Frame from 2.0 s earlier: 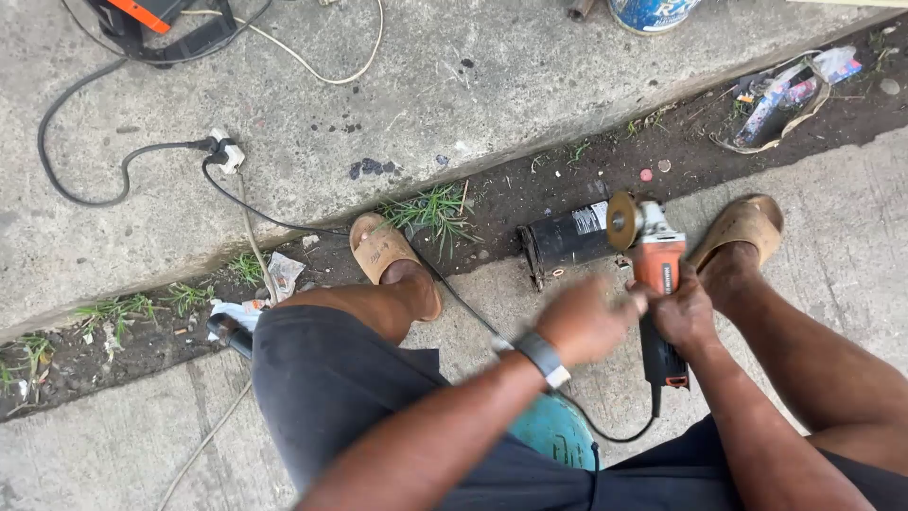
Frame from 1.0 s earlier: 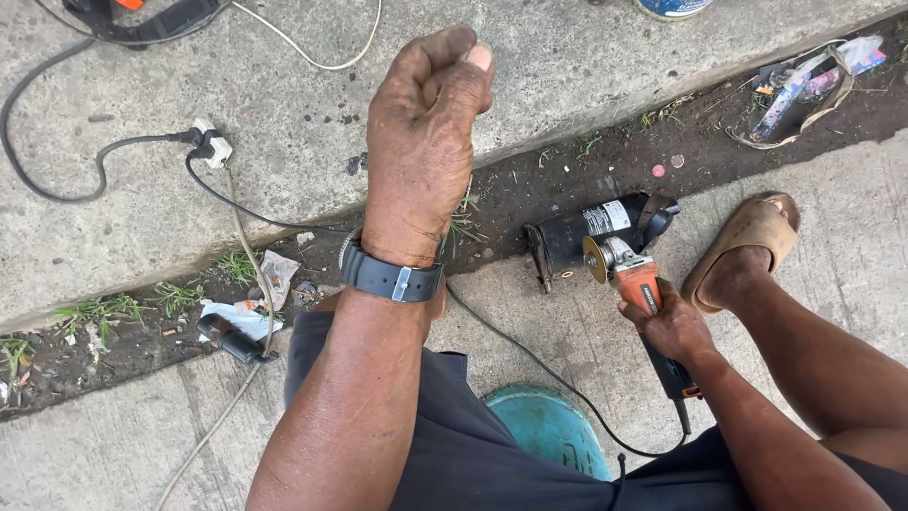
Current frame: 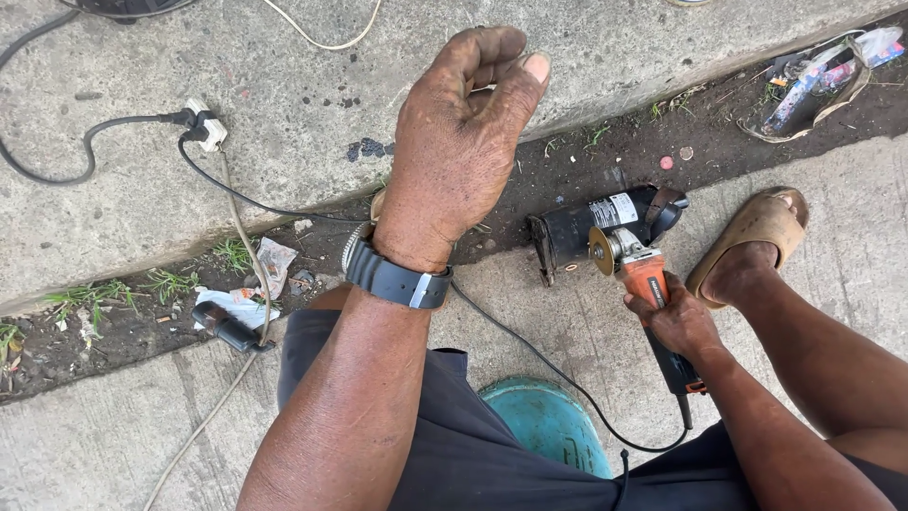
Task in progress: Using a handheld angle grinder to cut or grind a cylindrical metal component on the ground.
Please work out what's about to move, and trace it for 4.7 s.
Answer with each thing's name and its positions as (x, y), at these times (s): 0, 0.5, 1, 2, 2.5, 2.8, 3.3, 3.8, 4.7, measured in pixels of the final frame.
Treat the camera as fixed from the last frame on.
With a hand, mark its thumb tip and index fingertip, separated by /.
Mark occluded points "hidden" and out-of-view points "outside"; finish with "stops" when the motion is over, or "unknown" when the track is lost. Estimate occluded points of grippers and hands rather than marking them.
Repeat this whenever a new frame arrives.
orange and black angle grinder: (647, 284) (646, 285) (646, 285) (646, 278) (643, 265) (641, 259) (641, 255) (644, 273) (643, 271)
left hand: (537, 75)/(525, 43) (541, 83)/(527, 38) (548, 88)/(531, 40) (547, 91)/(535, 53) (525, 94)/(513, 63) (519, 99)/(505, 61) (519, 100)/(510, 65) (549, 95)/(535, 69) (568, 99)/(551, 66)
right hand: (628, 294)/(649, 286) (627, 296)/(647, 287) (627, 296)/(649, 287) (629, 289)/(651, 278) (625, 279)/(647, 275) (624, 273)/(648, 268) (623, 268)/(650, 267) (626, 286)/(652, 279) (626, 283)/(650, 277)

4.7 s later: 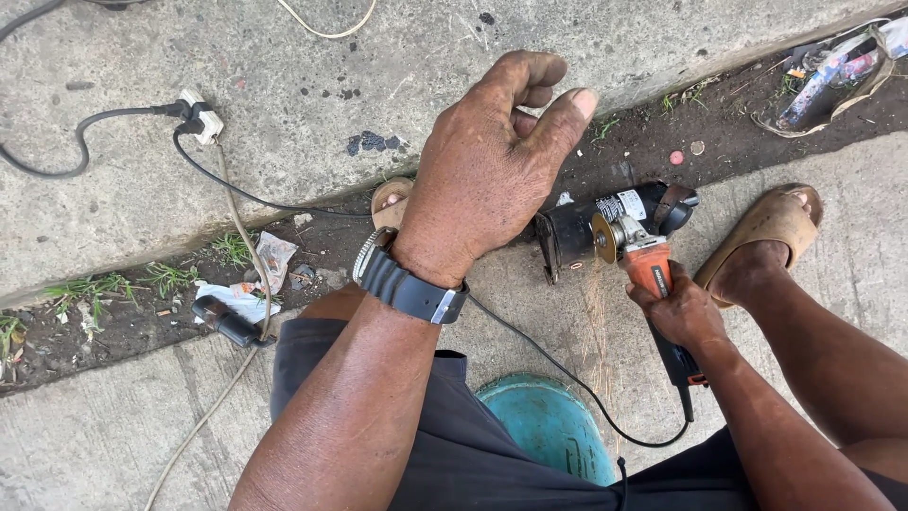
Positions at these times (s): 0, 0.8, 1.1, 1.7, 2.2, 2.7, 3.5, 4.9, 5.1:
left hand: (582, 108)/(563, 68) (568, 108)/(550, 66) (581, 119)/(561, 66) (574, 116)/(556, 70) (574, 114)/(557, 64) (568, 119)/(551, 63) (577, 114)/(561, 69) (687, 332)/(704, 275) (691, 449)/(686, 432)

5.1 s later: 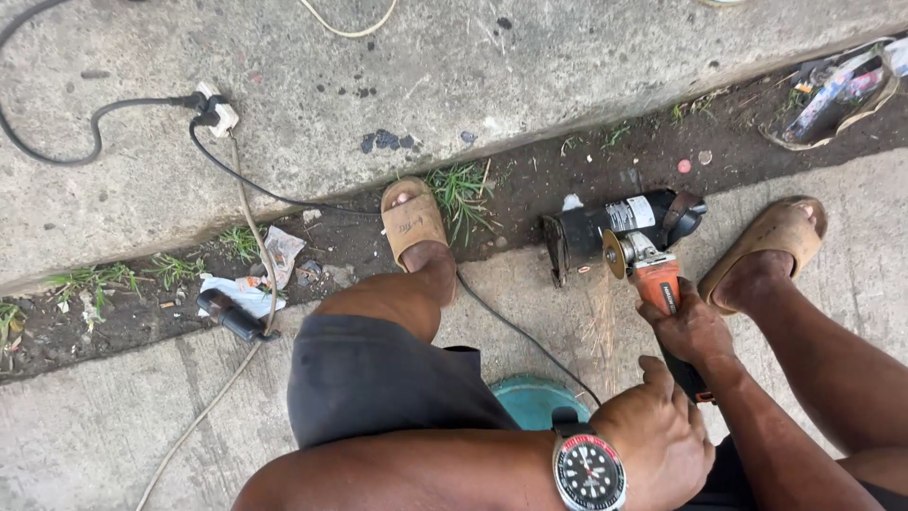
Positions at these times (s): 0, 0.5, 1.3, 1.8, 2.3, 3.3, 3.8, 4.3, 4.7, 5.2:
black metal cylinder with white label: (617, 227) (617, 227) (617, 227) (617, 227) (617, 227) (643, 225) (631, 231) (633, 229) (633, 227) (630, 222)
left hand: (700, 452)/(693, 436) (680, 453)/(673, 431) (654, 313)/(670, 272) (640, 198)/(638, 132) (634, 192)/(629, 128) (568, 219)/(555, 215) (563, 239)/(559, 230) (574, 250)/(560, 232) (574, 242)/(556, 250) (572, 233)/(557, 240)
right hand: (643, 302)/(672, 293) (642, 296)/(670, 288) (671, 321)/(657, 290) (639, 303)/(665, 291) (640, 300)/(665, 289) (642, 309)/(676, 289) (635, 313)/(668, 294) (639, 314)/(672, 295) (641, 313)/(674, 292) (637, 304)/(672, 284)

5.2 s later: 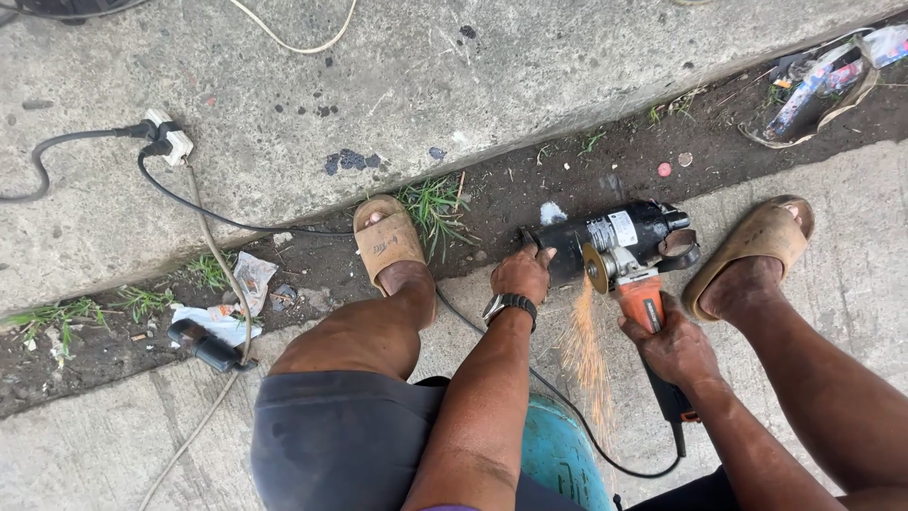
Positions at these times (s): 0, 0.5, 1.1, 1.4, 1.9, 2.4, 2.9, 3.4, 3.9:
orange and black angle grinder: (641, 305) (637, 279) (635, 272) (640, 284) stops
right hand: (617, 322)/(653, 297) (618, 297)/(653, 273) (613, 292)/(649, 269) (618, 302)/(652, 280) stops

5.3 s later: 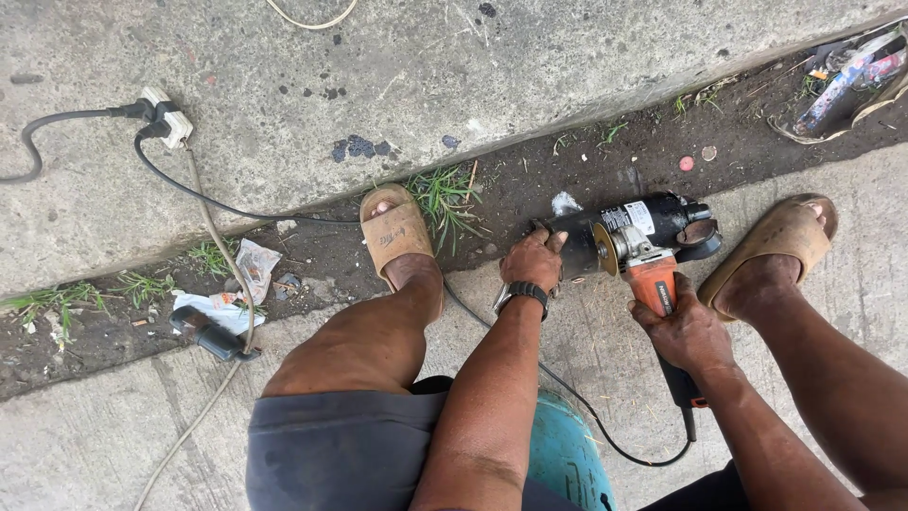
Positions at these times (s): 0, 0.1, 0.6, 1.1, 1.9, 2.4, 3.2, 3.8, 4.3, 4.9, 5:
orange and black angle grinder: (654, 287) (653, 286) (657, 306) (656, 307) (664, 307) (659, 293) (660, 276) (661, 278) (657, 284) (655, 286) (656, 278)
black metal cylinder with white label: (617, 229) (616, 228) (617, 229) (617, 229) (618, 213) (618, 212) (623, 211) (623, 210) (618, 209) (613, 199) (612, 200)
left hand: (560, 229)/(549, 235) (561, 232)/(552, 239) (563, 231)/(554, 240) (558, 229)/(549, 235) (551, 196)/(542, 198) (548, 192)/(536, 197) (553, 189)/(542, 196) (553, 185)/(541, 191) (549, 180)/(534, 193) (552, 192)/(538, 189) (550, 193)/(535, 187)
right hand: (635, 296)/(675, 278) (631, 300)/(670, 280) (632, 320)/(671, 298) (632, 323)/(671, 300) (633, 318)/(676, 302) (629, 305)/(669, 287) (633, 287)/(673, 268) (630, 293)/(670, 272) (626, 301)/(668, 277) (639, 298)/(673, 283) (637, 290)/(673, 274)

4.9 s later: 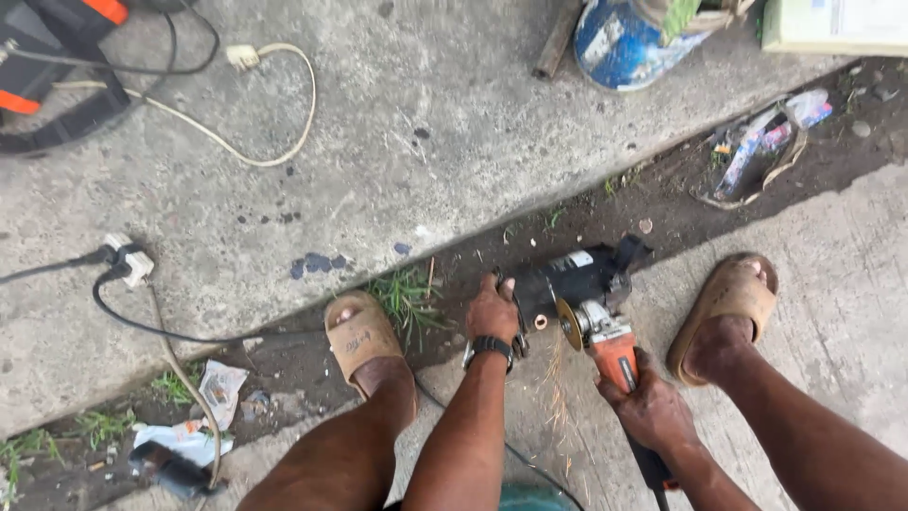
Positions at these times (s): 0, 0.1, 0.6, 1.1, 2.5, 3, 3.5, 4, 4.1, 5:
orange and black angle grinder: (617, 363) (616, 355) (615, 358) (612, 361) (610, 338) (608, 334) (636, 375) (648, 410) (643, 407) (631, 379)
black metal cylinder with white label: (565, 280) (564, 280) (566, 280) (564, 278) (563, 276) (562, 277) (569, 288) (575, 305) (575, 305) (572, 296)
left hand: (506, 280)/(495, 277) (505, 280)/(492, 274) (500, 284)/(491, 274) (504, 279)/(491, 275) (508, 280)/(498, 280) (507, 280)/(500, 283) (517, 311)/(499, 300) (517, 341)/(507, 329) (519, 344)/(512, 332) (512, 309)/(494, 315)
right hand: (603, 379)/(635, 357) (599, 371)/(633, 348) (601, 374)/(627, 357) (599, 378)/(620, 364) (594, 355)/(620, 343) (602, 352)/(622, 329) (620, 394)/(650, 365) (633, 433)/(661, 402) (628, 428)/(653, 402) (605, 408)/(633, 374)

